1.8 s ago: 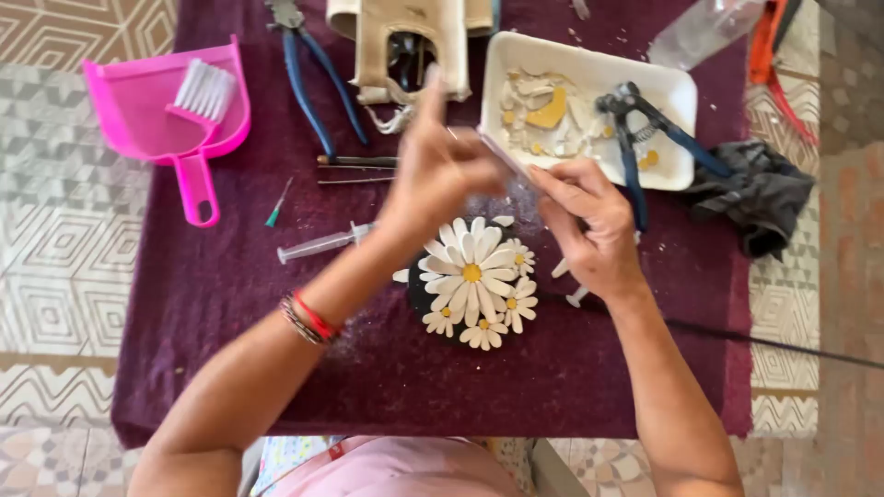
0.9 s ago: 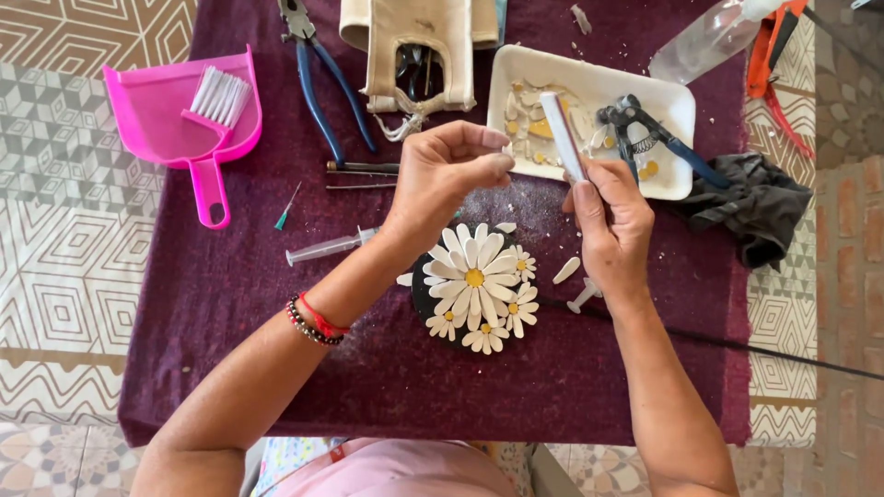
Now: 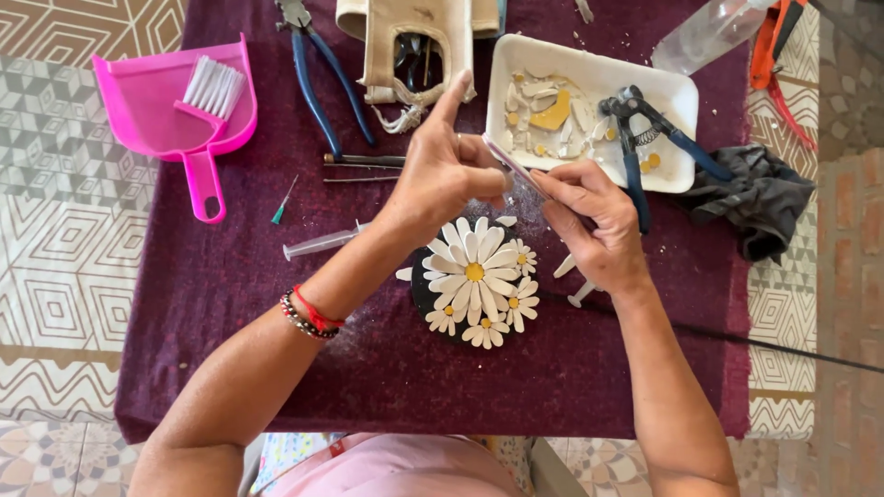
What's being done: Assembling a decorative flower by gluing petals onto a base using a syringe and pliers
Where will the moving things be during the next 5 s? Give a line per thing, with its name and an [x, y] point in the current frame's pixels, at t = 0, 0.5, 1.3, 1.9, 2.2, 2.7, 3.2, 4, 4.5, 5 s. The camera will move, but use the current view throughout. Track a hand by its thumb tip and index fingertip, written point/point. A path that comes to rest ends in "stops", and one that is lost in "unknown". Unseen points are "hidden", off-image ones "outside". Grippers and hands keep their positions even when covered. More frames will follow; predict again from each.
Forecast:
flat white nail file: [529, 177] [526, 182] [533, 183] [535, 179] [546, 168] [568, 143] [563, 148] [573, 149] [559, 167] [555, 174]
left hand: [498, 190]/[462, 73] [502, 198]/[469, 79] [481, 174]/[446, 57] [497, 178]/[458, 65] [498, 163]/[448, 64] [512, 153]/[517, 129] [507, 151]/[505, 139] [508, 155]/[476, 87] [521, 183]/[490, 86] [525, 192]/[498, 89]
right hand: [543, 204]/[533, 175] [540, 209]/[529, 176] [547, 209]/[538, 176] [546, 206]/[537, 173] [566, 200]/[558, 169] [585, 174]/[574, 152] [580, 174]/[566, 151] [583, 178]/[585, 150] [576, 181]/[568, 167] [571, 185]/[565, 170]

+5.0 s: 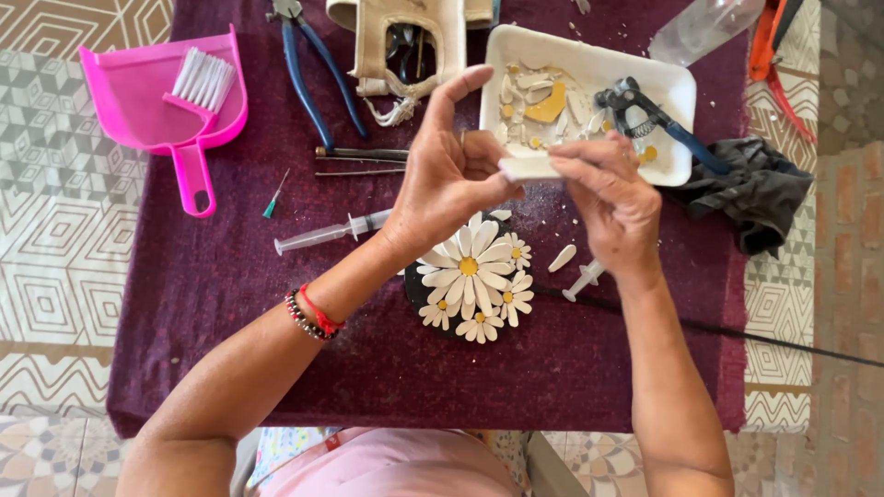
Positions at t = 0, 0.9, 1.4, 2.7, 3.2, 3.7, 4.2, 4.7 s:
flat white nail file: [548, 167] [552, 168] [549, 166] [539, 164] [591, 134] [528, 164] [529, 161] [541, 157]
left hand: [517, 186]/[489, 81] [523, 186]/[495, 79] [519, 184]/[490, 75] [520, 181]/[484, 76] [519, 170]/[475, 68] [513, 175]/[475, 72] [518, 168]/[468, 67] [508, 166]/[461, 61]
right hand: [564, 179]/[558, 163] [561, 179]/[559, 164] [560, 180]/[554, 162] [548, 179]/[545, 156] [604, 154]/[601, 132] [547, 175]/[540, 154] [548, 171]/[539, 152] [551, 172]/[548, 149]

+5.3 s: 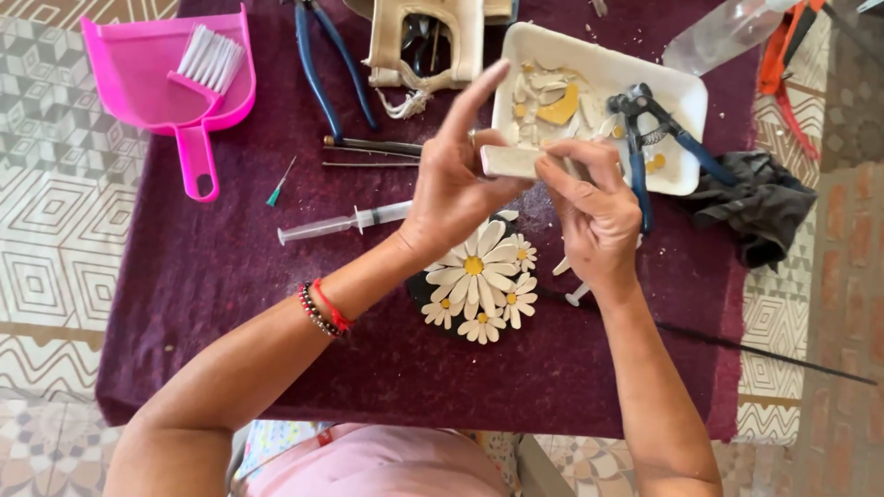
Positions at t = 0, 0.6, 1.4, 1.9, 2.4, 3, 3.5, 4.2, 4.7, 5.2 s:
flat white nail file: [530, 164] [536, 161] [544, 164] [598, 131] [579, 134] [540, 164] [559, 160] [547, 165] [546, 167] [554, 163]
left hand: [536, 179]/[497, 67] [524, 173]/[479, 64] [528, 174]/[481, 68] [519, 140]/[505, 79] [507, 134]/[512, 119] [520, 166]/[502, 112] [532, 176]/[508, 106] [529, 183]/[505, 102] [535, 185]/[510, 102] [528, 179]/[512, 104]
right hand: [544, 178]/[536, 158] [547, 178]/[543, 155] [550, 181]/[548, 157] [606, 150]/[607, 124] [586, 160]/[590, 130] [553, 182]/[540, 165] [571, 173]/[555, 160] [560, 180]/[546, 172] [557, 181]/[543, 173] [561, 179]/[558, 157]

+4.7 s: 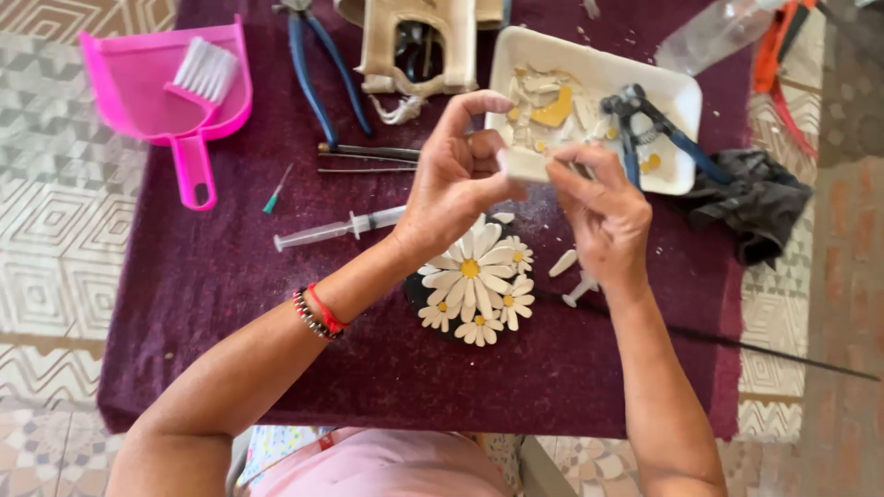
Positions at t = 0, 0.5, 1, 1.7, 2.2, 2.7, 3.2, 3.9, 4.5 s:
flat white nail file: [544, 168] [552, 164] [548, 165] [544, 171] [538, 182] [612, 128] [588, 139] [584, 143] [576, 149]
tiny white petal piece: hidden hidden hidden hidden hidden [529, 157] [516, 141] [500, 132] [521, 152]
left hand: [533, 186]/[507, 104] [526, 180]/[509, 106] [526, 181]/[508, 105] [525, 193]/[503, 103] [531, 197]/[508, 106] [524, 164]/[513, 89] [517, 149]/[525, 125] [505, 138]/[507, 121] [518, 161]/[505, 96]
right hand: [556, 182]/[542, 174] [559, 180]/[556, 158] [564, 178]/[556, 160] [560, 186]/[552, 169] [556, 194]/[544, 180] [622, 153]/[623, 126] [597, 158]/[596, 133] [596, 162]/[593, 136] [593, 165]/[585, 143]

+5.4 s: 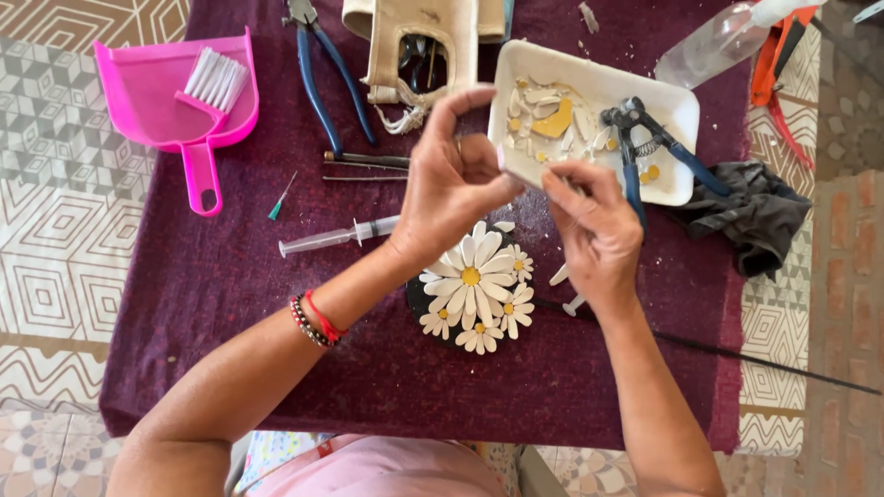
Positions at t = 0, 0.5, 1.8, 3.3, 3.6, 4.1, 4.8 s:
flat white nail file: [539, 175] [626, 155] [627, 188] stops
small glue syringe without needle: [579, 300] [579, 300] [574, 249] [580, 265] [649, 263] [615, 282] [625, 277]
left hand: [526, 178]/[494, 100] [505, 136]/[504, 112] [469, 143]/[478, 156] [475, 156]/[479, 176] [498, 162]/[494, 191] [559, 223]/[562, 208] [523, 279]/[514, 241]
right hand: [549, 197]/[544, 176] [631, 159]/[624, 136] [654, 223]/[589, 264] [634, 235]/[579, 257] [681, 245]/[639, 268] [600, 267]/[610, 254] [549, 264]/[550, 258]

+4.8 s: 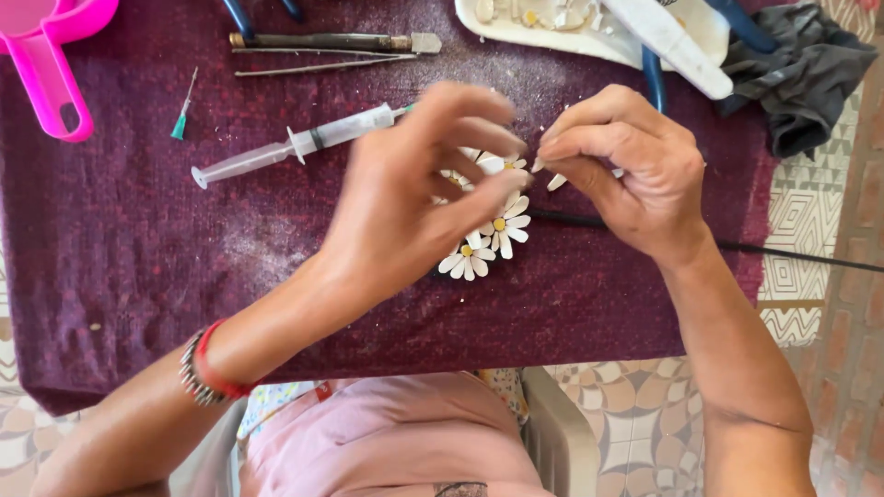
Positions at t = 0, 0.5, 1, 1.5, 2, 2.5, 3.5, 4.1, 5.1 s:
tiny white petal piece: [537, 166] [517, 181] [502, 192] stops
left hand: [511, 180]/[496, 126] [312, 270]/[307, 243] [310, 256]/[311, 247] [311, 258]/[321, 243] [311, 258]/[319, 245] [318, 262]/[304, 251] [314, 262]/[314, 263] [316, 264]/[317, 263] [320, 263]/[321, 264]
right hand: [546, 158]/[546, 149] [519, 186]/[513, 189] [521, 188]/[503, 193] [514, 192]/[504, 191] [525, 201]/[515, 196] [522, 208]/[502, 199] [515, 210]/[502, 202] [521, 221]/[506, 207] [503, 193]/[504, 185]

